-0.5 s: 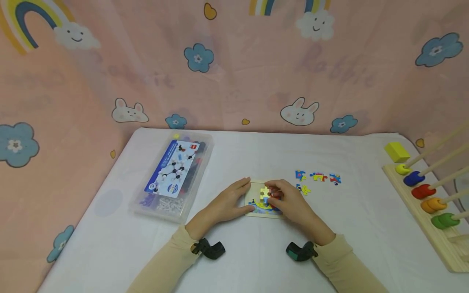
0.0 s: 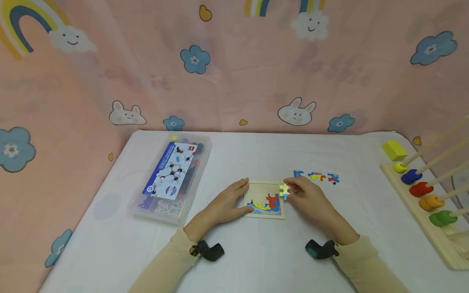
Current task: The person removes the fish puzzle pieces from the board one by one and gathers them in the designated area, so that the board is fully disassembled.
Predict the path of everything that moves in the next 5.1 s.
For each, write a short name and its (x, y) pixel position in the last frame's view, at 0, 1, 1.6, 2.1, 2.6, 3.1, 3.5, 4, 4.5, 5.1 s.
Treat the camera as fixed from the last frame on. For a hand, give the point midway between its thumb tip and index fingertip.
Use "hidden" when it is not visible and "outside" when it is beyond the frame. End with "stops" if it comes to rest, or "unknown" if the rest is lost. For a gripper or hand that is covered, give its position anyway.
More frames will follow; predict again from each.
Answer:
yellow puzzle piece with blue tab: (284, 191) (318, 191) stops
right hand: (292, 188) (326, 188) (326, 189) (327, 187) (323, 186) (309, 190) (293, 195) (280, 197) stops

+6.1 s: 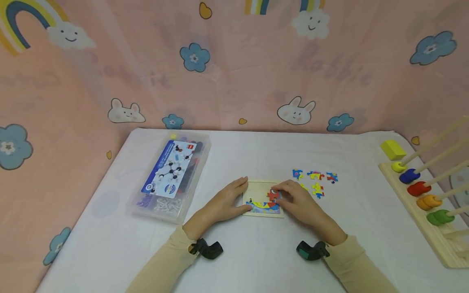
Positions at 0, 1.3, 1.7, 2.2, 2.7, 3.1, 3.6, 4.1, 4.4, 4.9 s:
red fish-tail puzzle piece: (273, 195) (332, 191) stops
right hand: (280, 194) (339, 190) (338, 190) (340, 191) (337, 189) (317, 190) (279, 196) (257, 202) stops

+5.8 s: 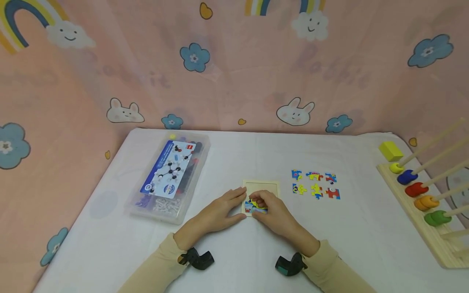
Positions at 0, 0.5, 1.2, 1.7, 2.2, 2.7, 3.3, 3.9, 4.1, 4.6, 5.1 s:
light blue corner puzzle piece: (250, 205) (250, 205) (260, 203) (290, 202) (300, 204) stops
right hand: (257, 204) (257, 204) (268, 201) (296, 200) (306, 203) (306, 203) (306, 203) (301, 202) (294, 202) (272, 204) (264, 207)

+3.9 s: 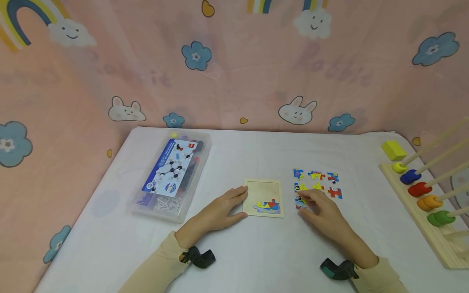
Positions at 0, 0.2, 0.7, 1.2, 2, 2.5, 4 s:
yellow and blue edge puzzle piece: (262, 207) (262, 207) (262, 207) (262, 206) (262, 206) (262, 206) (320, 206)
right hand: (303, 201) (296, 202) (273, 203) (266, 206) (267, 206) (268, 206) (324, 205)

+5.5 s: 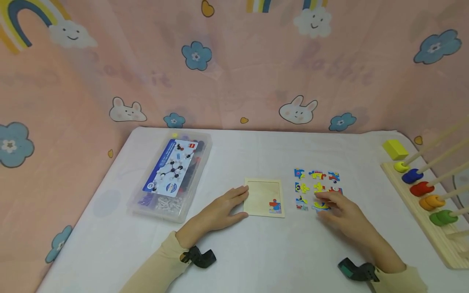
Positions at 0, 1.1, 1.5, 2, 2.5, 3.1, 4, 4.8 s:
red and blue corner puzzle piece: (275, 206) (275, 206) (275, 206) (275, 206) (274, 206) (278, 204) (334, 206) hidden
right hand: (321, 203) (280, 204) (280, 204) (280, 205) (280, 204) (283, 203) (339, 204) unknown

